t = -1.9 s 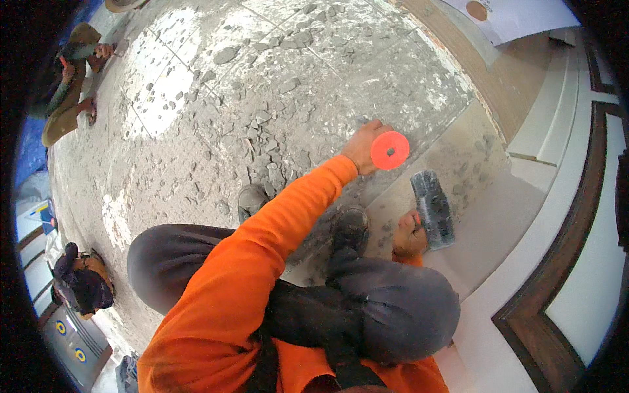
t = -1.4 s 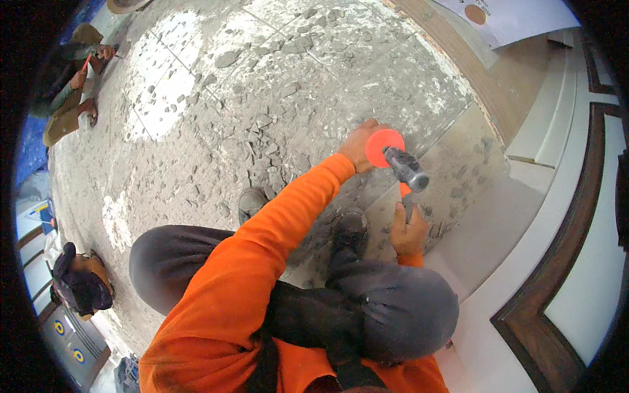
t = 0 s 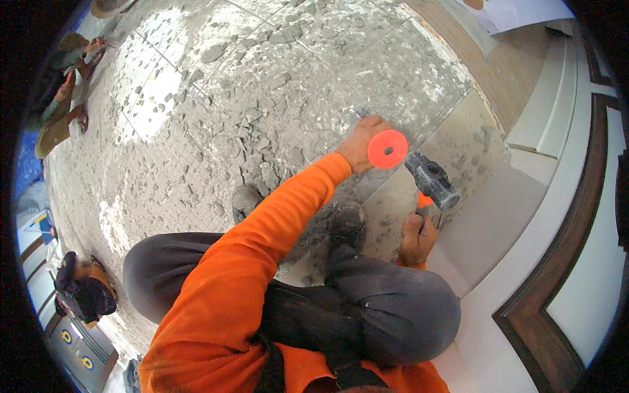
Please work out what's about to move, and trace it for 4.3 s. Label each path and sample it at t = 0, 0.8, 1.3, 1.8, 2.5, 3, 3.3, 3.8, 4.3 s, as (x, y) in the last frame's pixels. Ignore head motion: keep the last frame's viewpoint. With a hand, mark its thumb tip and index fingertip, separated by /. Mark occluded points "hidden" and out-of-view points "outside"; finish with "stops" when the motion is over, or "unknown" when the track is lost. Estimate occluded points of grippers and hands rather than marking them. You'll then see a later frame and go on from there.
chisel with orange hand guard: (383, 145) (385, 143) (381, 148) (379, 142) (378, 133) (364, 133) (388, 143) (379, 147) (298, 67)
small sledgehammer with orange and black handle: (425, 198) (414, 198) (415, 196) (416, 198) (420, 193) (407, 177) (440, 198) (416, 187) (418, 203)
left hand: (389, 155)/(391, 142) (390, 153)/(394, 140) (385, 156)/(388, 146) (382, 149)/(386, 139) (385, 143)/(387, 131) (372, 143)/(373, 131) (391, 152)/(393, 139) (378, 150)/(381, 138) (321, 70)/(319, 65)
right hand: (413, 216)/(409, 218) (401, 207)/(407, 202) (402, 220)/(404, 214) (403, 206)/(407, 199) (400, 197)/(403, 194) (404, 197)/(400, 198) (424, 210)/(417, 212) (401, 206)/(400, 215) (406, 213)/(404, 224)

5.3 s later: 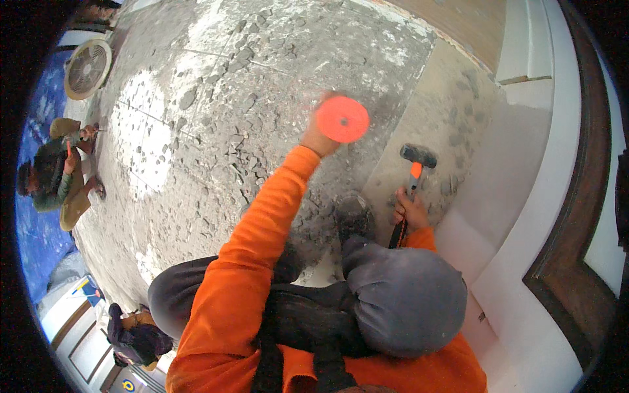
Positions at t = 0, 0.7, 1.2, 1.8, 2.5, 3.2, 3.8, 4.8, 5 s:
chisel with orange hand guard: (341, 120) (377, 126) (383, 128) (378, 123) (373, 124) (371, 123) (363, 120) (369, 133) (366, 130)
small sledgehammer with orange and black handle: (415, 176) (418, 175) (419, 175) (438, 178) (421, 186) (431, 179) (405, 158) (428, 160) (426, 165)
left hand: (351, 123)/(353, 106) (380, 127)/(378, 115) (385, 130)/(383, 117) (385, 129)/(385, 118) (379, 134)/(379, 121) (378, 131)/(380, 119) (373, 129)/(375, 115) (374, 140)/(374, 129) (373, 136)/(371, 126)
right hand: (399, 189)/(400, 196) (410, 186)/(407, 200) (411, 185)/(409, 201) (419, 184)/(424, 178) (399, 193)/(404, 180) (410, 189)/(410, 186) (402, 181)/(403, 175) (423, 183)/(416, 194) (421, 185)/(413, 195)

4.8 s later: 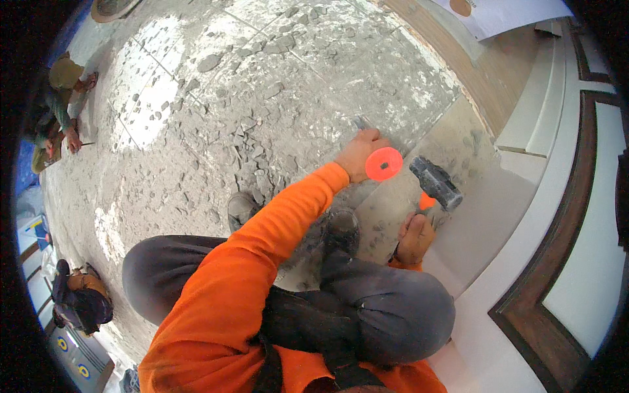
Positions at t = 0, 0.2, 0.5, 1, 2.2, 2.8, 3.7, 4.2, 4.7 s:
chisel with orange hand guard: (380, 159) (379, 156) (377, 146) (386, 148) (370, 149) (368, 153) (351, 144) (385, 160) (396, 153)
small sledgehammer with orange and black handle: (428, 198) (424, 202) (409, 190) (421, 207) (405, 199) (393, 204) (357, 222) (420, 198) (441, 202)
left hand: (383, 167)/(386, 157) (384, 164)/(385, 154) (386, 155)/(387, 145) (388, 156)/(390, 147) (374, 158)/(378, 147) (372, 165)/(374, 154) (360, 152)/(363, 143) (389, 166)/(393, 158) (396, 158)/(398, 147)
right hand: (419, 217)/(407, 224) (417, 218)/(405, 225) (402, 208)/(402, 206) (399, 212)/(402, 207) (391, 211)/(395, 205) (386, 223)/(391, 219) (362, 220)/(376, 213) (412, 214)/(401, 222) (435, 216)/(414, 227)

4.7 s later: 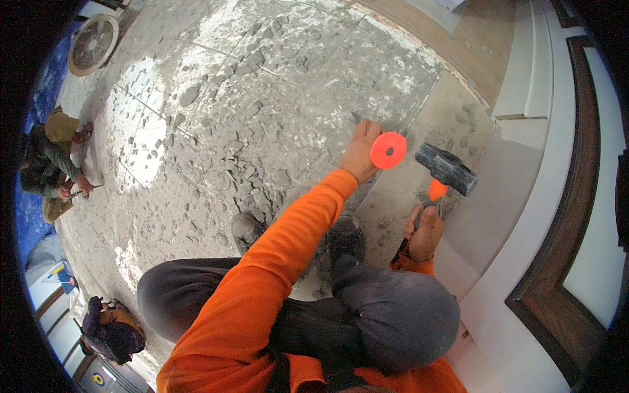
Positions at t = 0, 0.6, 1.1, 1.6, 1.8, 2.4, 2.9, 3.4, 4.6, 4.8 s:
chisel with orange hand guard: (383, 146) (388, 140) (396, 133) (374, 133) (386, 149) (367, 146) (369, 134) (371, 150) (356, 144) (350, 141)
small sledgehammer with orange and black handle: (437, 190) (424, 184) (435, 187) (404, 170) (450, 183) (423, 180) (397, 170) (429, 182) (392, 208) (381, 185)
left hand: (385, 151)/(385, 140) (382, 140)/(382, 128) (387, 137)/(388, 122) (365, 132)/(364, 121) (381, 150)/(382, 140) (373, 150)/(374, 138) (375, 134)/(371, 124) (375, 150)/(374, 140) (363, 148)/(359, 137) (361, 146)/(357, 137)
right hand: (433, 206)/(413, 221) (419, 200)/(403, 213) (413, 195)/(404, 202) (407, 189)/(395, 203) (443, 198)/(423, 207) (422, 199)/(404, 214) (398, 197)/(395, 205) (422, 202)/(405, 216) (379, 203)/(385, 197) (374, 206)/(383, 198)

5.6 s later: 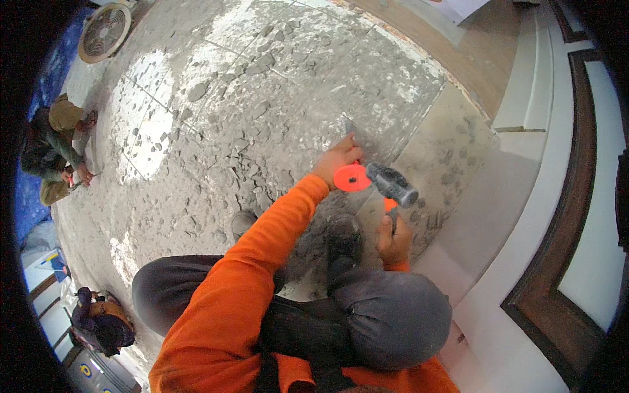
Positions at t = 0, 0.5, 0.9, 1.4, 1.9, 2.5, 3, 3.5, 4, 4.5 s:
chisel with orange hand guard: (352, 169) (348, 162) (345, 159) (351, 150) (355, 156) (370, 134) (376, 123) (355, 127) (178, 63) (277, 47)
small sledgehammer with orange and black handle: (391, 201) (406, 198) (375, 197) (373, 206) (403, 190) (393, 169) (429, 175) (438, 173) (411, 153) (433, 191)
left hand: (359, 168)/(359, 159) (353, 158)/(352, 152) (357, 158)/(352, 148) (359, 149)/(353, 139) (362, 153)/(360, 143) (373, 133)/(366, 124) (379, 122)/(368, 114) (354, 122)/(351, 109) (198, 71)/(185, 78) (292, 60)/(278, 61)
right hand: (383, 217)/(383, 221) (398, 216)/(394, 223) (374, 216)/(381, 214) (367, 212)/(375, 208) (394, 211)/(390, 219) (393, 191)/(388, 200) (405, 187)/(396, 197) (430, 189)/(414, 205) (429, 162)/(430, 155) (454, 218)/(452, 204)

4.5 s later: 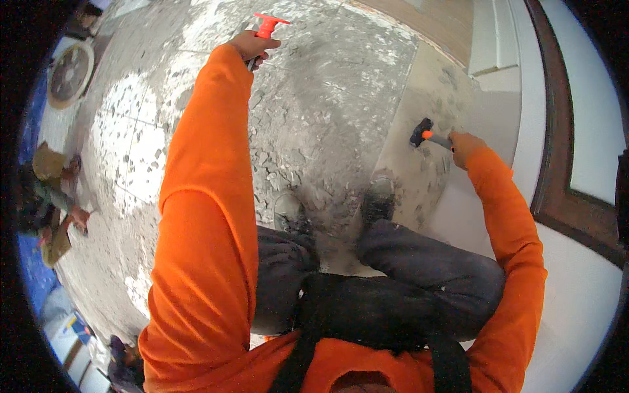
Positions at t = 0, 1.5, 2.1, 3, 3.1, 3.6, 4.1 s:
chisel with orange hand guard: (263, 36) (212, 61) (317, 35) (296, 72) (279, 81) (258, 60) (228, 60)
small sledgehammer with orange and black handle: (434, 138) (421, 128) stops
left hand: (281, 45)/(266, 49) (224, 65)/(215, 70) (334, 38)/(329, 40) (305, 71)/(300, 69) (289, 80)/(282, 73) (271, 58)/(265, 62) (229, 66)/(217, 62)
right hand: (460, 157)/(454, 146) (427, 136)/(425, 129) (427, 135)/(425, 128) (420, 129)/(425, 122) stops

